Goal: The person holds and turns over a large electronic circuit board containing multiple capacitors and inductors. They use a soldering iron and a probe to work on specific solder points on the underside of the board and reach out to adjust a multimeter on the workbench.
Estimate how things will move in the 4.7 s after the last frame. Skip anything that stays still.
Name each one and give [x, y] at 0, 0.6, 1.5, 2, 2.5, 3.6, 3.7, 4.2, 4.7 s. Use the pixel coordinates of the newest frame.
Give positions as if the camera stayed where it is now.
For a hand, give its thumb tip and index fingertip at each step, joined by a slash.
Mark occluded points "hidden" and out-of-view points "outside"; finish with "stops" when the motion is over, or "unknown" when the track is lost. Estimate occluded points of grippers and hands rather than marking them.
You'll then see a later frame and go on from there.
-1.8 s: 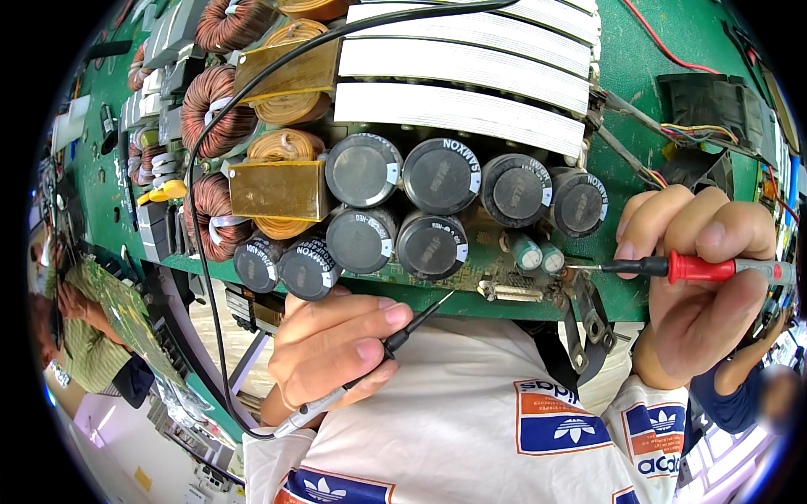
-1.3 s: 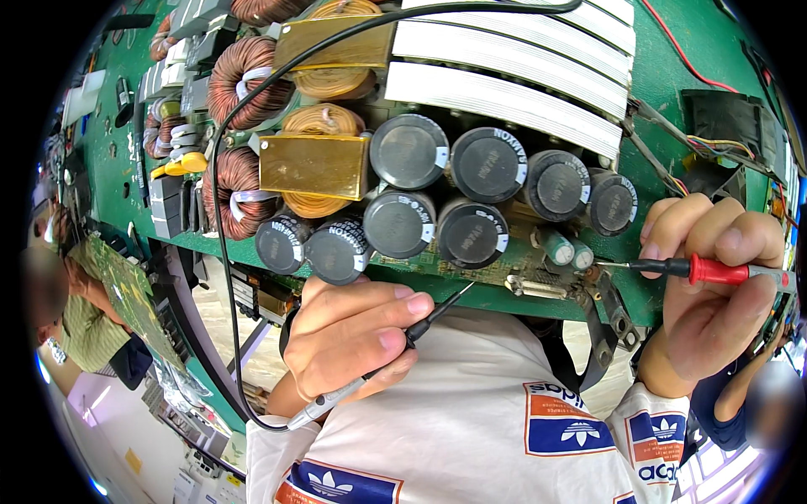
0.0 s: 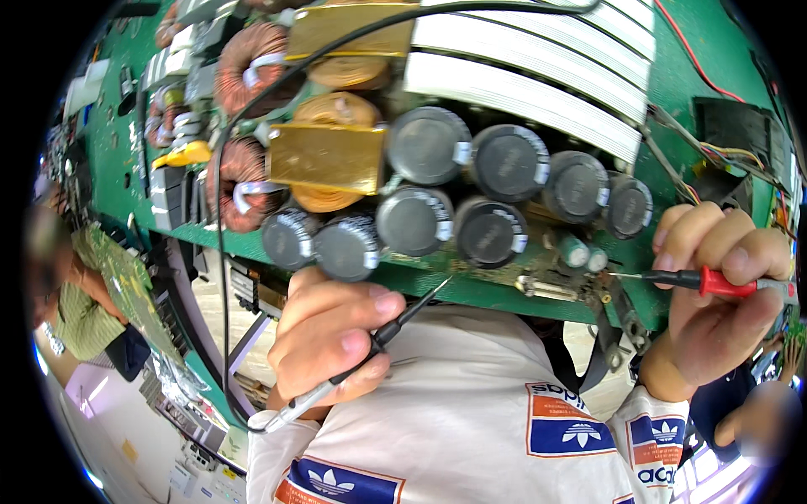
red and grey multimeter probe: [721, 283] [714, 297] [720, 295] [725, 264] [689, 234] [669, 251] [674, 245] [672, 252] [666, 253]
black and grey multimeter probe: [352, 364] [452, 377] [509, 393] [447, 398] [412, 335] [382, 384] [379, 387] [386, 386] [387, 384]
left hand: [394, 354]/[357, 342] [470, 371]/[487, 341] [546, 366]/[516, 345] [526, 365]/[518, 333] [477, 345]/[477, 305] [453, 364]/[450, 343] [458, 395]/[442, 347] [462, 396]/[445, 341] [460, 396]/[441, 335]
right hand: [776, 318]/[733, 269] [777, 342]/[731, 276] [768, 336]/[717, 272] [740, 283]/[690, 226] [696, 223]/[657, 215] [649, 255]/[642, 243] [659, 252]/[648, 236] [661, 252]/[650, 247] [656, 260]/[645, 240]

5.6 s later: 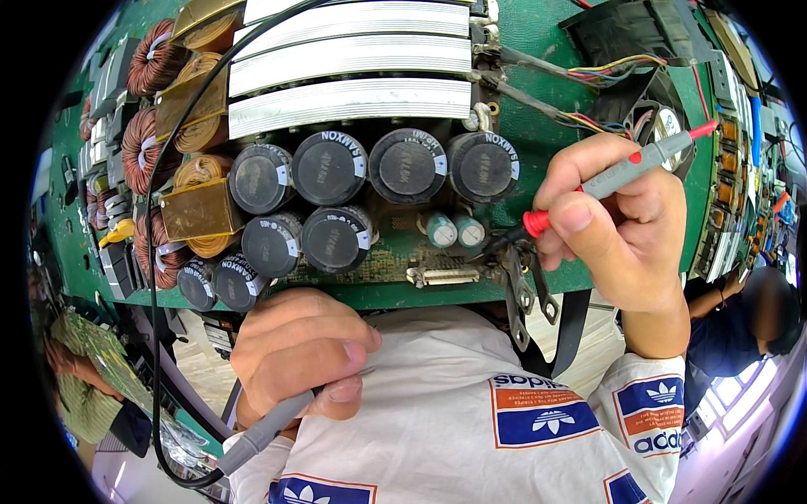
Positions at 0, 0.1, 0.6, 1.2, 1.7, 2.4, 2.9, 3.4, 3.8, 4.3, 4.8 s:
red and grey multimeter probe: [574, 199] [572, 198] [573, 197] [571, 198] [569, 209] [572, 213] [571, 203] [571, 202] [570, 202] [583, 213] [575, 217]
left hand: [376, 402]/[342, 346] [376, 403]/[344, 347] [378, 385]/[352, 347] [373, 365]/[357, 350] [381, 398]/[354, 350] unknown
right hand: [555, 201]/[548, 195] [556, 204]/[549, 193] [565, 205]/[551, 192] [553, 206]/[547, 199] [541, 231]/[542, 214] [543, 237]/[546, 212] [553, 214]/[550, 200] [552, 212]/[549, 198] [547, 212]/[542, 200] [565, 226]/[551, 200] [552, 254]/[545, 214]

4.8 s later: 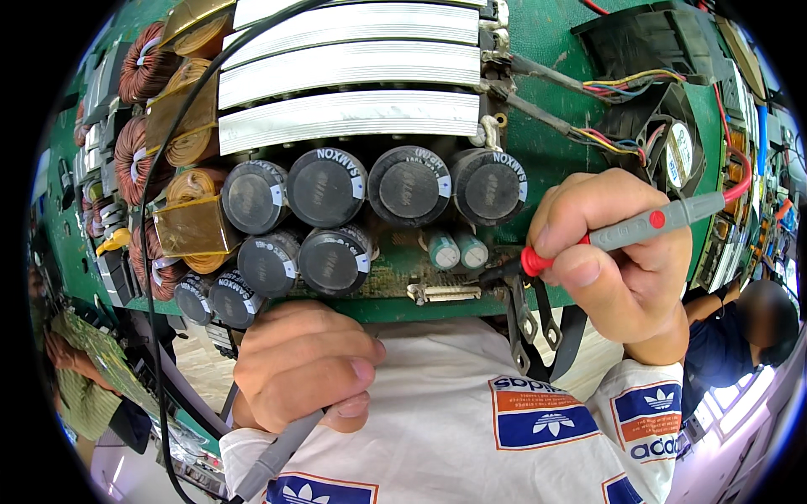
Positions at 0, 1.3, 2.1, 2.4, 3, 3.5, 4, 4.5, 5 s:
red and grey multimeter probe: [585, 242] [594, 372] [554, 390] [558, 387] [555, 385] [552, 384] [546, 390] stops
black and grey multimeter probe: [313, 415] [329, 400] [345, 424] [342, 427] [332, 426] [329, 426] [324, 428] stops
left hand: [383, 404]/[357, 363] [388, 366]/[375, 361] [392, 399]/[384, 372] [396, 404]/[384, 372] [388, 395]/[379, 372] [385, 391]/[378, 373] stops
right hand: [559, 283]/[553, 234] [532, 398]/[556, 349] [510, 382]/[521, 350] [513, 380]/[524, 346] [538, 362]/[525, 353] [533, 364]/[523, 351] [524, 362]/[519, 352] stops

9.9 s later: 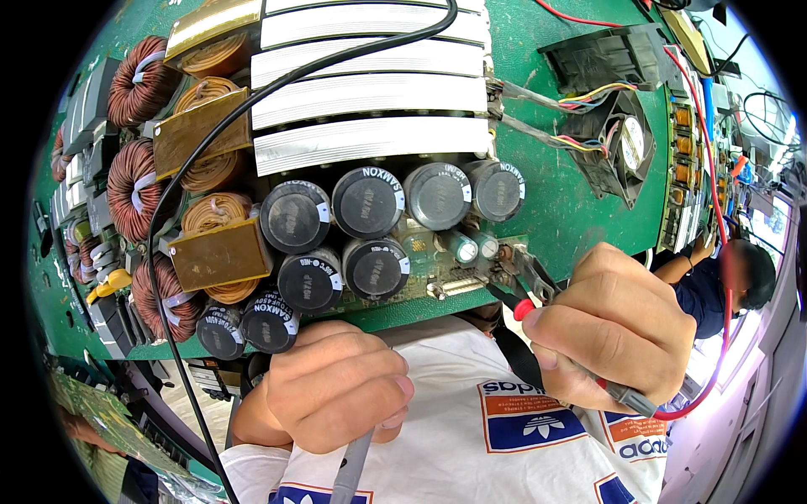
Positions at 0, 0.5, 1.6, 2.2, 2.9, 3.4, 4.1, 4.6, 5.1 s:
red and grey multimeter probe: [565, 352] [564, 348] [561, 350] [563, 352] [563, 349] [564, 351] [563, 354] [716, 299] [690, 212]
black and grey multimeter probe: [361, 440] [361, 437] [359, 436] [358, 435] [358, 435] [358, 435] [356, 436] [350, 423] [348, 418]
left hand: [408, 394]/[401, 379] [408, 393]/[403, 378] [403, 390]/[397, 379] [404, 388]/[399, 382] [406, 389]/[399, 382] [405, 389]/[401, 380] [403, 388]/[400, 380] [401, 383]/[394, 375] [402, 395]/[390, 366]
right hand: [546, 338]/[537, 323] [546, 337]/[536, 320] [546, 333]/[537, 325] [543, 339]/[536, 325] [542, 335]/[536, 320] [542, 335]/[537, 324] [542, 337]/[537, 325] [751, 316]/[715, 305] [695, 197]/[674, 182]

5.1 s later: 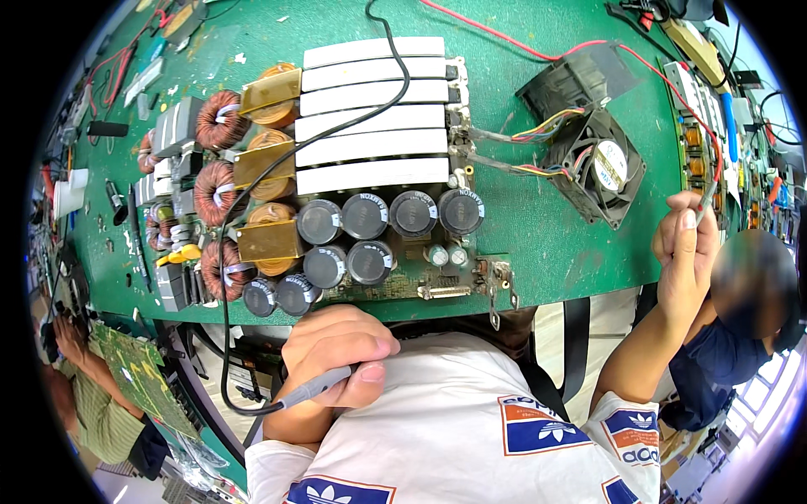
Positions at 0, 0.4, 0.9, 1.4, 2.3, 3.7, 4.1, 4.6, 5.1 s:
red and grey multimeter probe: [688, 227] [682, 273] [635, 298] [608, 287] [611, 284] [610, 289] [610, 291] stops
black and grey multimeter probe: [338, 374] [337, 363] [339, 373] [380, 354] [394, 369] [364, 371] [362, 364] [358, 355] [365, 355]
left hand: [384, 365]/[379, 340] [381, 358]/[381, 335] [386, 365]/[381, 327] [419, 331]/[417, 313] [432, 331]/[433, 318] [400, 348]/[397, 324] [404, 343]/[394, 314] [400, 344]/[389, 309] [401, 338]/[396, 301]
right hand: [691, 210]/[671, 198] [698, 261]/[665, 255] [657, 294]/[629, 287] [614, 292]/[607, 268] [623, 288]/[612, 267] [624, 290]/[618, 272] [625, 294]/[619, 275] [622, 306]/[617, 285] [621, 302]/[617, 282]

